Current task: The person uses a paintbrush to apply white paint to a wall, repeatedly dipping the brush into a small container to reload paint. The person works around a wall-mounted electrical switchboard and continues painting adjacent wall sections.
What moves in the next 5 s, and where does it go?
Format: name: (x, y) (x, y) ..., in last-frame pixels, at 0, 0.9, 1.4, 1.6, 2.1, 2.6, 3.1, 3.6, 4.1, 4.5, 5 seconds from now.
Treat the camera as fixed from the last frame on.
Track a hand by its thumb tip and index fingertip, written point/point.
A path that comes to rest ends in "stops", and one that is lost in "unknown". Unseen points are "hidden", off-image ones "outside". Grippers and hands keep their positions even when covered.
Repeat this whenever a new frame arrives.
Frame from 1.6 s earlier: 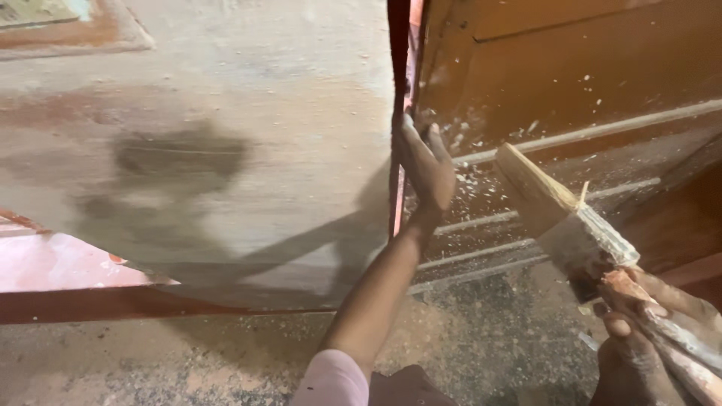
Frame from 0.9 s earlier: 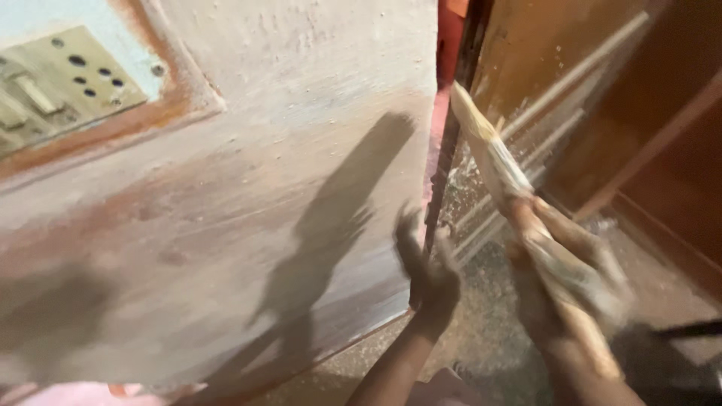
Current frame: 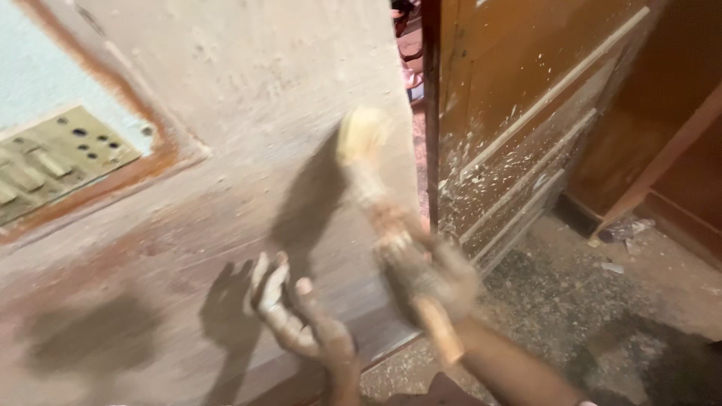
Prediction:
wide wooden-handled paintbrush: (386, 221) (328, 245) (208, 279) (225, 308) (214, 301) (481, 205) (460, 240) (344, 290) (265, 303) (335, 271) (270, 289)
left hand: (293, 283)/(276, 267) (261, 320)/(236, 303) (176, 341)/(153, 320) (161, 346)/(142, 325) (189, 329)/(173, 309) (261, 291)/(244, 273) (298, 277)/(273, 263) (281, 306)/(257, 288) (188, 333)/(162, 313) (143, 347)/(118, 324) (130, 341)/(112, 316)
right hand: (379, 252)/(383, 252) (361, 260)/(365, 247) (221, 319)/(221, 319) (237, 337)/(236, 331) (237, 320)/(240, 314) (461, 226)/(465, 231) (474, 251)/(480, 240) (391, 286)/(395, 286) (285, 351)/(281, 336) (322, 289)/(322, 287) (248, 314)/(242, 317)

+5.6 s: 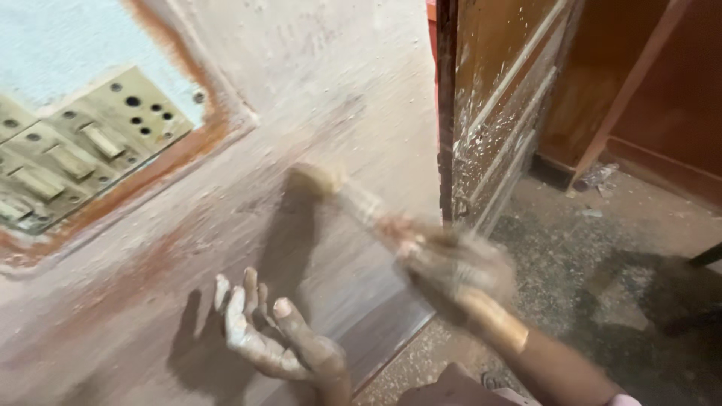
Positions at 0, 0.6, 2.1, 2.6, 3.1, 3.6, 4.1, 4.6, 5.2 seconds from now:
wide wooden-handled paintbrush: (395, 231) (427, 234) (333, 291) (224, 362) (368, 254) (497, 199) (434, 234) outside outside
left hand: (274, 298)/(236, 288) (343, 255)/(311, 246) (201, 380)/(184, 359) (219, 357)/(198, 335) (271, 317)/(250, 296) (341, 280)/(314, 263) (292, 331)/(263, 319) outside outside
right hand: (397, 248)/(399, 249) (438, 245)/(442, 234) (336, 313)/(341, 313) (269, 339)/(271, 342) (367, 281)/(366, 278) (486, 222)/(487, 224) (441, 262)/(447, 260) outside outside

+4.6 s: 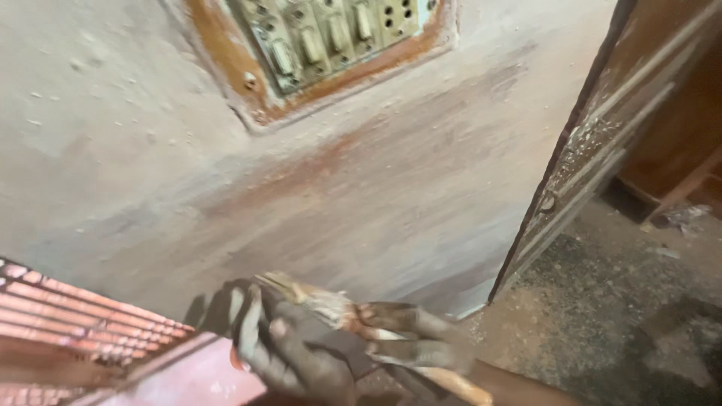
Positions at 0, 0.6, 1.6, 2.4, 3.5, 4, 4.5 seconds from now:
wide wooden-handled paintbrush: (361, 323) (253, 328) (420, 320) (214, 405) (240, 359) (232, 397) (280, 396)
left hand: (277, 326)/(260, 301) (239, 318)/(221, 293) (304, 361)/(286, 348) outside outside outside outside
right hand: (382, 349)/(372, 327) (284, 330)/(283, 331) (434, 339)/(431, 313) outside/(209, 405) (240, 360)/(238, 357) outside/(233, 403) (285, 394)/(294, 381)

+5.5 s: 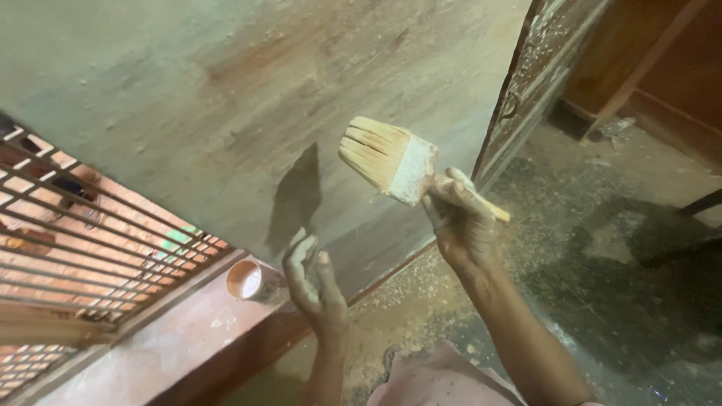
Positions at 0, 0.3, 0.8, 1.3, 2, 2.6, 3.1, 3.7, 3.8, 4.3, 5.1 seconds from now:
wide wooden-handled paintbrush: (426, 180) (422, 152) (467, 81) (434, 114) (376, 161) (253, 256) (295, 216) (366, 191) (324, 215) (412, 171) (495, 110)
left hand: (321, 256)/(311, 240) (312, 210)/(296, 192) (328, 170)/(308, 154) (366, 151)/(347, 138) (296, 204)/(270, 195) (189, 268)/(170, 254) (196, 264)/(182, 245) (229, 255)/(213, 237) (231, 254)/(216, 238) (263, 243)/(246, 227) (365, 178)/(349, 163)
right hand: (451, 184)/(447, 171) (452, 164)/(456, 147) (481, 97)/(485, 97) (435, 123)/(438, 119) (389, 190)/(390, 187) (275, 268)/(265, 249) (299, 240)/(301, 245) (362, 210)/(360, 212) (325, 240)/(324, 236) (408, 182)/(412, 184) (485, 124)/(486, 124)

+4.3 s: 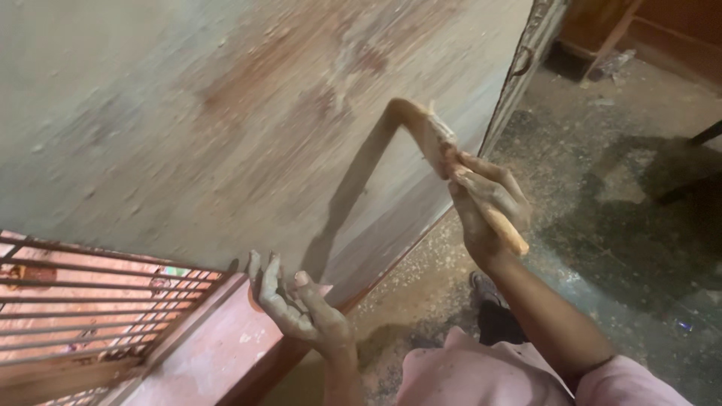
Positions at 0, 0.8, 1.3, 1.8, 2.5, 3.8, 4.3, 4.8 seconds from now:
wide wooden-handled paintbrush: (452, 164) (536, 76) (561, 53) (470, 152) (472, 155) (527, 92) (574, 62) (519, 102)
left hand: (298, 275)/(274, 259) (396, 178)/(375, 164) (430, 155)/(411, 140) (425, 154)/(408, 135) (423, 167)/(408, 151) (478, 131)/(463, 119) (459, 164)/(442, 156) (416, 192)/(398, 181)
right hand: (449, 178)/(454, 180) (526, 94)/(527, 93) (563, 64)/(563, 62) (479, 158)/(480, 154) (472, 166)/(475, 165) (542, 110)/(547, 106) (566, 83)/(575, 83) (526, 116)/(521, 110)

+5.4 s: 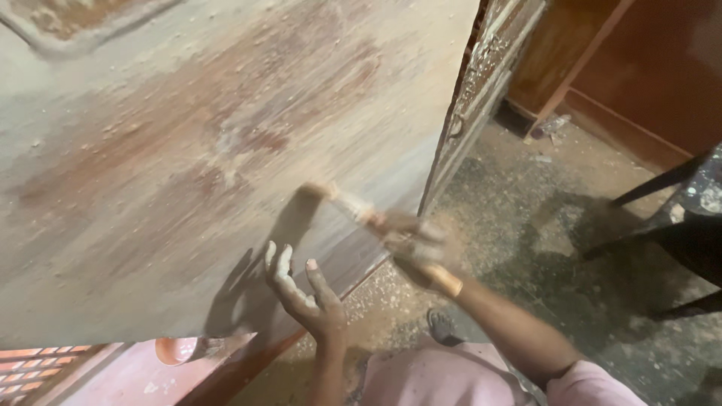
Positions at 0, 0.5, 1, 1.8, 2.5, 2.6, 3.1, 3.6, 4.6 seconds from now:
wide wooden-handled paintbrush: (377, 222) (405, 171) (534, 82) (448, 162) (451, 170) (422, 194) (484, 146) (450, 177) (408, 253)
left hand: (308, 261)/(286, 247) (352, 217)/(334, 204) (377, 201)/(350, 187) (385, 199)/(359, 186) (377, 205)/(359, 191) (381, 204)/(364, 189) (393, 210)/(376, 196) (378, 230)/(361, 219) (281, 328)/(268, 318)
right hand: (381, 225)/(379, 218) (411, 190)/(410, 186) (519, 110)/(521, 113) (448, 181)/(449, 173) (451, 184)/(451, 180) (436, 208)/(438, 201) (474, 171)/(480, 166) (456, 184)/(455, 182) (433, 254)/(429, 249)

